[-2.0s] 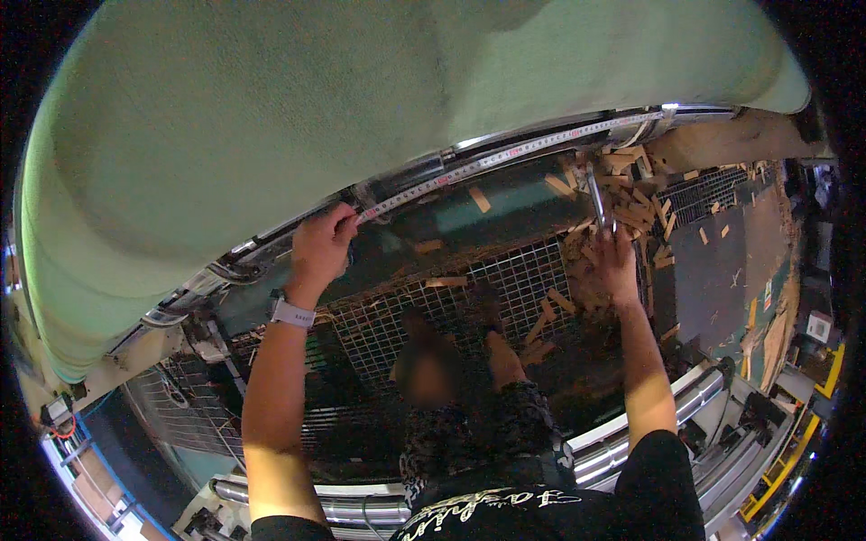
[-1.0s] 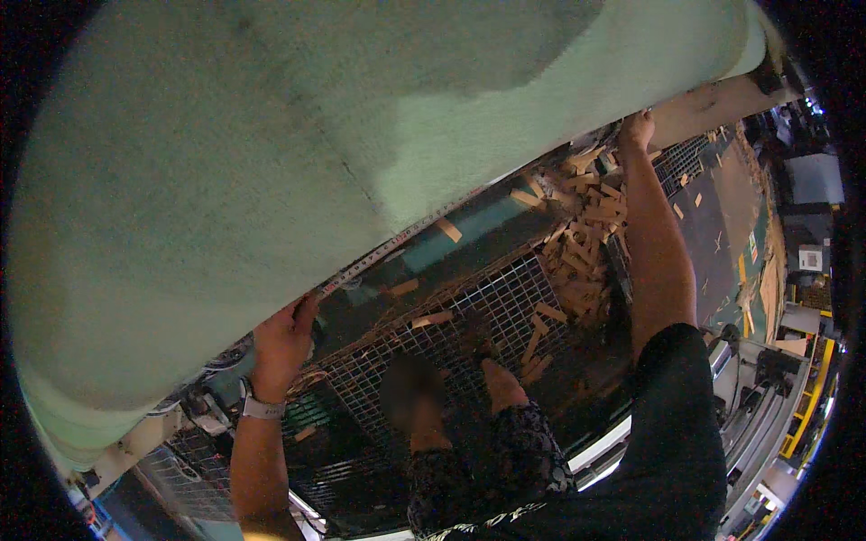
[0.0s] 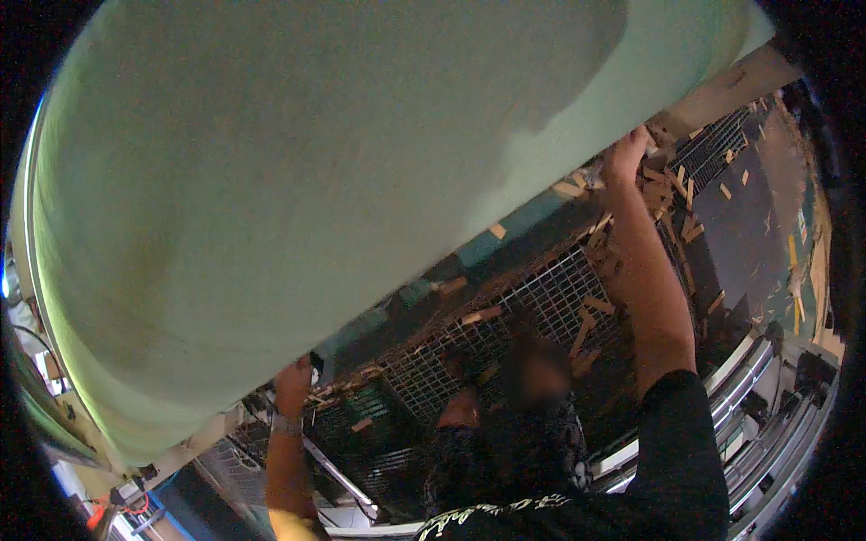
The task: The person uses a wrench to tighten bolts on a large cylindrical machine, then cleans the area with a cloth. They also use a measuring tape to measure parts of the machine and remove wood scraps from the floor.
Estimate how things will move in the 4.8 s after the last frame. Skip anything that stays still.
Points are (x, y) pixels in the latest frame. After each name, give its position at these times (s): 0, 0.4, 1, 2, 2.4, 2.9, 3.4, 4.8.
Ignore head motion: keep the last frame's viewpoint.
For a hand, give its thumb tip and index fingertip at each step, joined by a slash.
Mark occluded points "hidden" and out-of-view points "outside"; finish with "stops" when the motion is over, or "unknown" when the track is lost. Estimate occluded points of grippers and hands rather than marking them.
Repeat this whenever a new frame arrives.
silver hex wrench: (648, 143) (634, 119) (604, 128) (600, 118) (598, 131) (584, 147) (575, 157) (580, 154)
right hand: (627, 113)/(617, 123) (628, 119)/(621, 131) (620, 141)/(615, 126) (612, 149)/(611, 135) (599, 166)/(602, 165) (582, 173)/(581, 181) stops

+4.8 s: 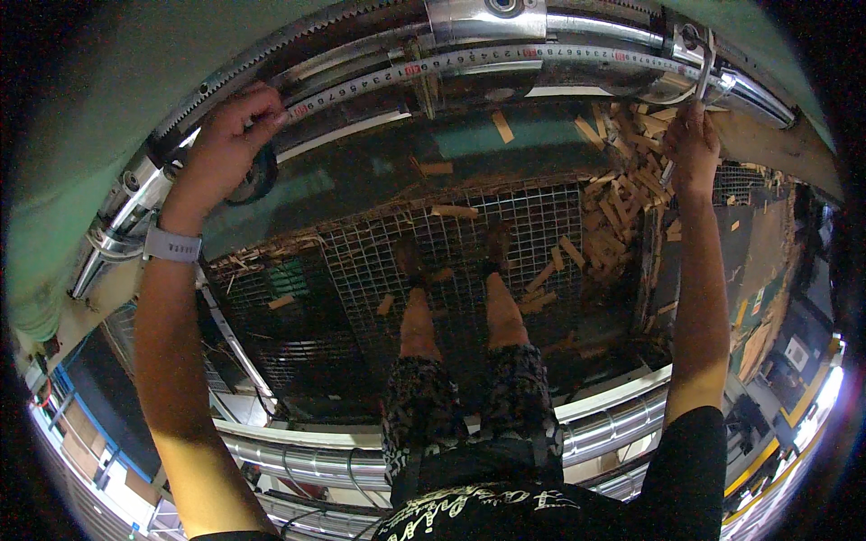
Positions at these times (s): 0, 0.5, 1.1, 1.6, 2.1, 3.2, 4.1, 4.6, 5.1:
teal tape measure: (254, 173) (260, 174) (291, 230) hidden hidden (667, 264) (613, 253) (494, 248) (551, 173)
silver hex wrench: (701, 89) (631, 185) (437, 254) hidden hidden hidden (645, 270) (599, 207) (546, 151)
left hand: (284, 117)/(272, 117) (279, 119)/(273, 110) (332, 227)/(319, 210) (337, 327)/(326, 324) (389, 287)/(385, 280) (691, 275)/(678, 245) (601, 242)/(591, 239) (501, 235)/(485, 229) (566, 159)/(561, 156)
right hand: (692, 108)/(680, 110) (628, 200)/(618, 208) (451, 266)/(453, 267) (358, 119)/(360, 119) (502, 247)/(503, 241) (658, 270)/(649, 248) (663, 237)/(647, 230) (597, 202)/(585, 213) (526, 122)/(522, 107)

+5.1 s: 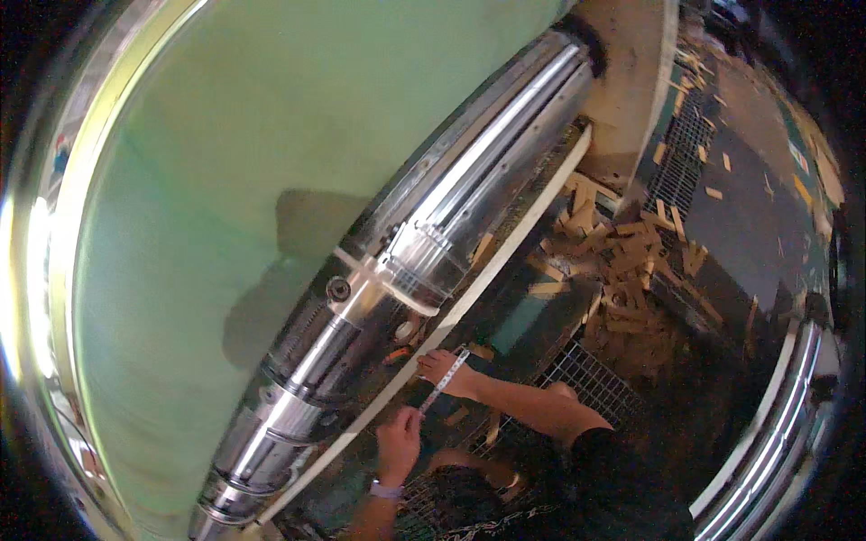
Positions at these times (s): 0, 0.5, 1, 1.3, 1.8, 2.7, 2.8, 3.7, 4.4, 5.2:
teal tape measure: (411, 436) (396, 360) (372, 370) (323, 458) (369, 339) (304, 450) (301, 455) (289, 464) (284, 453) (285, 455)
silver hex wrench: (466, 384) (427, 369) hidden hidden hidden (409, 350) (410, 349) (416, 347) stops
left hand: (418, 417)/(416, 417) (396, 358)/(393, 358) (377, 355)/(363, 356) (316, 431)/(316, 431) (371, 306)/(359, 307) (301, 423)/(298, 424) (297, 428)/(295, 429) (281, 438)/(283, 440) (280, 429)/(282, 432) (280, 430)/(283, 435)
right hand: (425, 384)/(416, 375) (431, 367)/(426, 363) (416, 356)/(416, 357) (410, 356)/(414, 354) (407, 356)/(407, 349) (409, 352)/(411, 345) (410, 352)/(413, 346) (410, 346)/(414, 340) stops

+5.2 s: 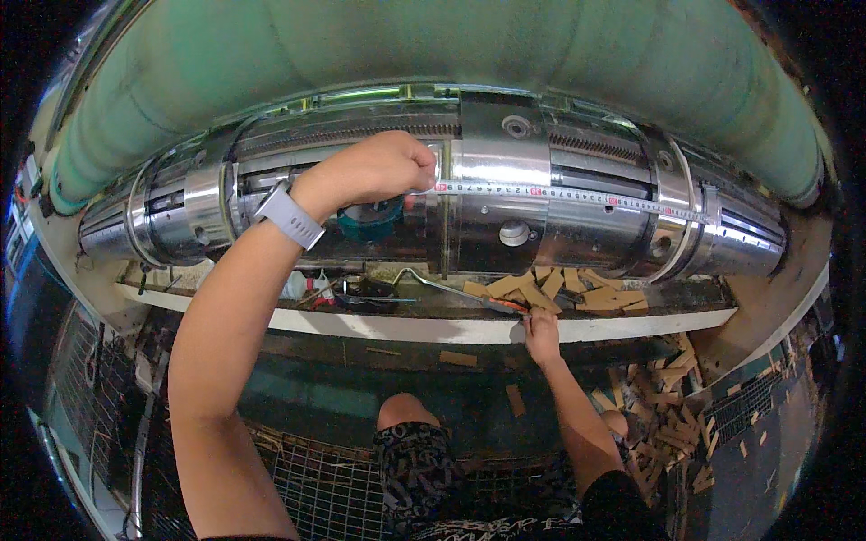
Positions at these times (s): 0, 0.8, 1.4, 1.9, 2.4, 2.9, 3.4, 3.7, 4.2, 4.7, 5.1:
silver hex wrench: (528, 322) (527, 322) (529, 324) (525, 329) (521, 328) (621, 345) (643, 277) (657, 293) (655, 299) (670, 278) (651, 289)
left hand: (429, 184)/(416, 194) (427, 185)/(417, 192) (429, 185)/(418, 194) (425, 180)/(404, 184) (428, 349)/(421, 319) (430, 326)/(416, 319) stops
right hand: (527, 318)/(533, 316) (525, 319)/(531, 317) (527, 326)/(530, 316) (525, 329)/(527, 318) (519, 323)/(518, 314) (625, 333)/(614, 351) (663, 282)/(649, 297) (668, 288)/(656, 283) (661, 293)/(654, 292) (671, 272)/(661, 290) (672, 273)/(664, 274)

